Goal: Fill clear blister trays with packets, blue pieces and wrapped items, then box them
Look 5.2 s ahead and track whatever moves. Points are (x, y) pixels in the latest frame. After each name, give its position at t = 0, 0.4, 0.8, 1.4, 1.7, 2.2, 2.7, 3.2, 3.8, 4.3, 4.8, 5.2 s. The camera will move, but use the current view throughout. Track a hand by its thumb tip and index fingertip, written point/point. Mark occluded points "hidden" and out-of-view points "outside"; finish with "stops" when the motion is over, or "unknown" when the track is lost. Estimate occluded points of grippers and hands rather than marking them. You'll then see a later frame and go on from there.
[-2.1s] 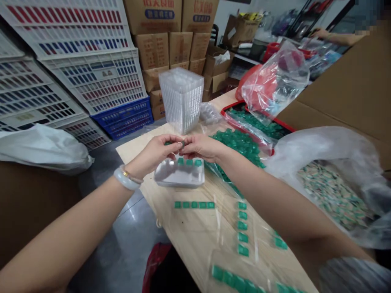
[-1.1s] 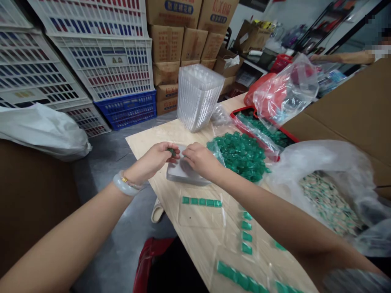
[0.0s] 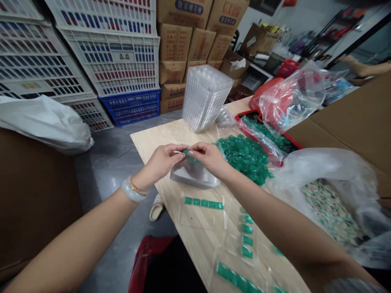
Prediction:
clear blister tray with five green pieces: (192, 160) (196, 161) (196, 160) (184, 155) (181, 156) (185, 156) (198, 151) stops
clear blister tray with five green pieces: (203, 208) (203, 208) (203, 208) (203, 208) (203, 208) (203, 208) (208, 204) (198, 224) outside outside outside outside
clear blister tray with five green pieces: (239, 278) (239, 278) (239, 278) (239, 278) (239, 278) (239, 278) (239, 278) (225, 289) outside outside outside outside
left hand: (187, 155)/(189, 148) (189, 155)/(192, 146) (191, 154)/(189, 155) (178, 156)/(182, 151) (177, 162)/(181, 154) (174, 164)/(174, 150) (202, 241)/(215, 211) (188, 254)/(205, 242) outside outside outside outside
right hand: (189, 153)/(188, 154) (190, 152)/(192, 152) (194, 151)/(194, 151) (185, 156)/(183, 152) (183, 156)/(182, 155) (185, 159)/(183, 154) (273, 254)/(265, 258) outside unknown

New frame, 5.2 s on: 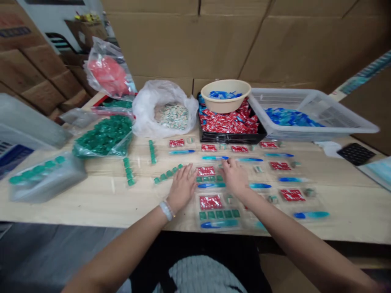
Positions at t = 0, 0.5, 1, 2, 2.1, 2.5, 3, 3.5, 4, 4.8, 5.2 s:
clear blister tray with five green pieces: (168, 174) (147, 208) (82, 195) (185, 152) (182, 153) (180, 154) (211, 166) (248, 156) (243, 155) stops
clear blister tray with five green pieces: (128, 171) (127, 174) (125, 176) (205, 153) (207, 153) (204, 153) (207, 154) stops
clear blister tray with five green pieces: (152, 152) (152, 152) (152, 152) (152, 152) (152, 152) (152, 152) (152, 152) (152, 152) (152, 152) (143, 189) (145, 210)
left hand: (192, 182)/(194, 170) (127, 236)/(138, 217) (61, 223)/(69, 210) (181, 156)/(181, 151) (178, 157)/(178, 151) (172, 160)/(174, 154) (202, 168)/(204, 164) (247, 162)/(246, 152) (230, 162)/(229, 146) (147, 216)/(141, 190) (128, 233)/(137, 221)
right hand: (219, 170)/(218, 164) (127, 189)/(123, 172) (121, 196)/(119, 195) (209, 146)/(213, 140) (206, 154)/(208, 143) (208, 157)/(207, 148) (226, 153)/(225, 154) (263, 150)/(265, 151) (252, 148)/(254, 147) (173, 164)/(170, 156) (153, 194)/(147, 192)

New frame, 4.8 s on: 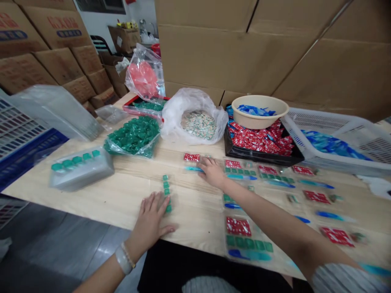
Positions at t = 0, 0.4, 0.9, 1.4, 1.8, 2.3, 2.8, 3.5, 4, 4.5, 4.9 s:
clear blister tray with five green pieces: (76, 162) (76, 162) (76, 162) (76, 162) (76, 162) (76, 162) (94, 165) (92, 166) (83, 165) (155, 167) (289, 263)
clear blister tray with five green pieces: (166, 194) (169, 218) (194, 166) (207, 146) (198, 163) hidden hidden hidden hidden (199, 161) (199, 161)
left hand: (173, 225)/(169, 196) (156, 241)/(165, 230) (182, 159)/(189, 161) (208, 135)/(211, 128) (186, 156)/(183, 149) (125, 166)/(128, 154) (80, 184)/(84, 161) (78, 181)/(82, 161) (65, 176)/(72, 176) (159, 182)/(162, 172) (277, 247)/(271, 238)
right hand: (201, 174)/(198, 164) (183, 204)/(176, 200) (210, 162)/(214, 165) (211, 140)/(209, 133) (208, 165)/(216, 156) (168, 165)/(167, 160) (105, 176)/(90, 161) (100, 175)/(89, 161) (83, 174)/(86, 171) (163, 182)/(163, 185) (338, 292)/(332, 273)

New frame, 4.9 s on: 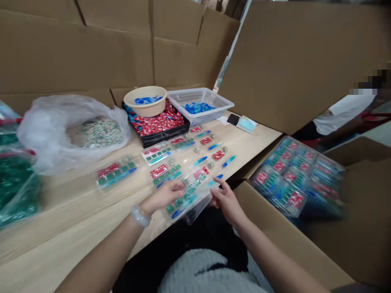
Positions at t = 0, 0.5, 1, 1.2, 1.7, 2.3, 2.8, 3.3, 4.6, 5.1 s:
clear blister tray with five green pieces: (195, 194) (211, 171) (215, 167) (217, 156) (216, 176) (210, 181) (214, 185) (231, 190) (153, 149) (156, 151)
clear blister tray with five green pieces: (179, 203) (179, 203) (179, 203) (179, 203) (179, 203) (179, 203) (179, 203) (186, 199) hidden hidden
blister tray with red packet and blue piece: (202, 179) (202, 179) (202, 179) (202, 179) (202, 179) (206, 180) (210, 182) (228, 187) (149, 149) (152, 151)
left hand: (185, 191)/(185, 188) (204, 169)/(200, 169) (213, 165)/(210, 165) (214, 159)/(210, 159) (233, 186)/(230, 187) (211, 203)/(216, 191) (209, 201)/(213, 190) (195, 202)/(191, 190) unknown
right hand: (212, 188)/(213, 180) (223, 171)/(223, 168) (231, 168)/(229, 163) (232, 169)/(225, 167) (225, 166)/(223, 163) (218, 172)/(220, 170) (220, 173)/(222, 178) (237, 184)/(231, 184) (155, 138)/(156, 139) unknown

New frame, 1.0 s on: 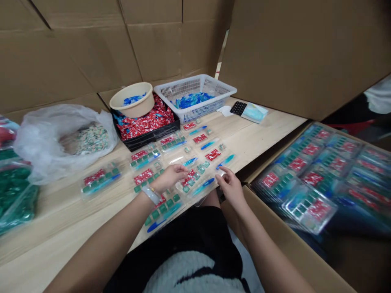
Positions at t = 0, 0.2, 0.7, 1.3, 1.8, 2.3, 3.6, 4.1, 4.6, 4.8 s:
clear blister tray with five green pieces: (195, 175) (195, 163) (195, 187) (195, 190) (197, 195) (214, 204) (125, 156) (126, 160) (128, 163) (90, 180)
blister tray with red packet and blue piece: (195, 181) (195, 181) (195, 181) (194, 185) (198, 189) (215, 196) (125, 156) (127, 159) (129, 162) (90, 179)
left hand: (191, 174)/(189, 172) (190, 168)/(186, 167) (210, 202)/(208, 202) (193, 215)/(200, 201) (189, 214)/(196, 201) (161, 221)/(162, 204) unknown
right hand: (217, 175)/(218, 167) (213, 179)/(210, 174) (211, 172)/(211, 167) (205, 178)/(210, 174) (207, 180)/(212, 184) (221, 196)/(217, 194) (124, 145)/(131, 146) unknown

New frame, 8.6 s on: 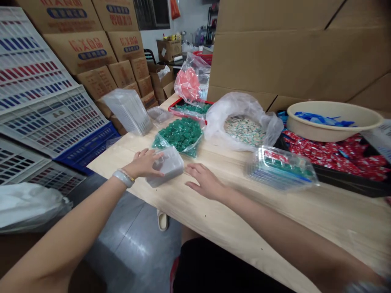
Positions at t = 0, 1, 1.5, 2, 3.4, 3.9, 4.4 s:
clear blister tray with five green pieces: (283, 165) (306, 175) (307, 161) (304, 171) (309, 176) stops
blister tray with red packet and blue piece: (281, 164) (304, 172) (304, 161) (301, 168) (306, 173) stops
short stack of clear blister trays: (166, 166) (146, 164) (146, 164) (146, 164) hidden (141, 169) (144, 167)
empty clear blister tray: hidden hidden (223, 202) (222, 175) stops
right hand: (188, 184)/(184, 171) (266, 176)/(260, 163) (284, 153)/(286, 143) (319, 173)/(330, 171) unknown

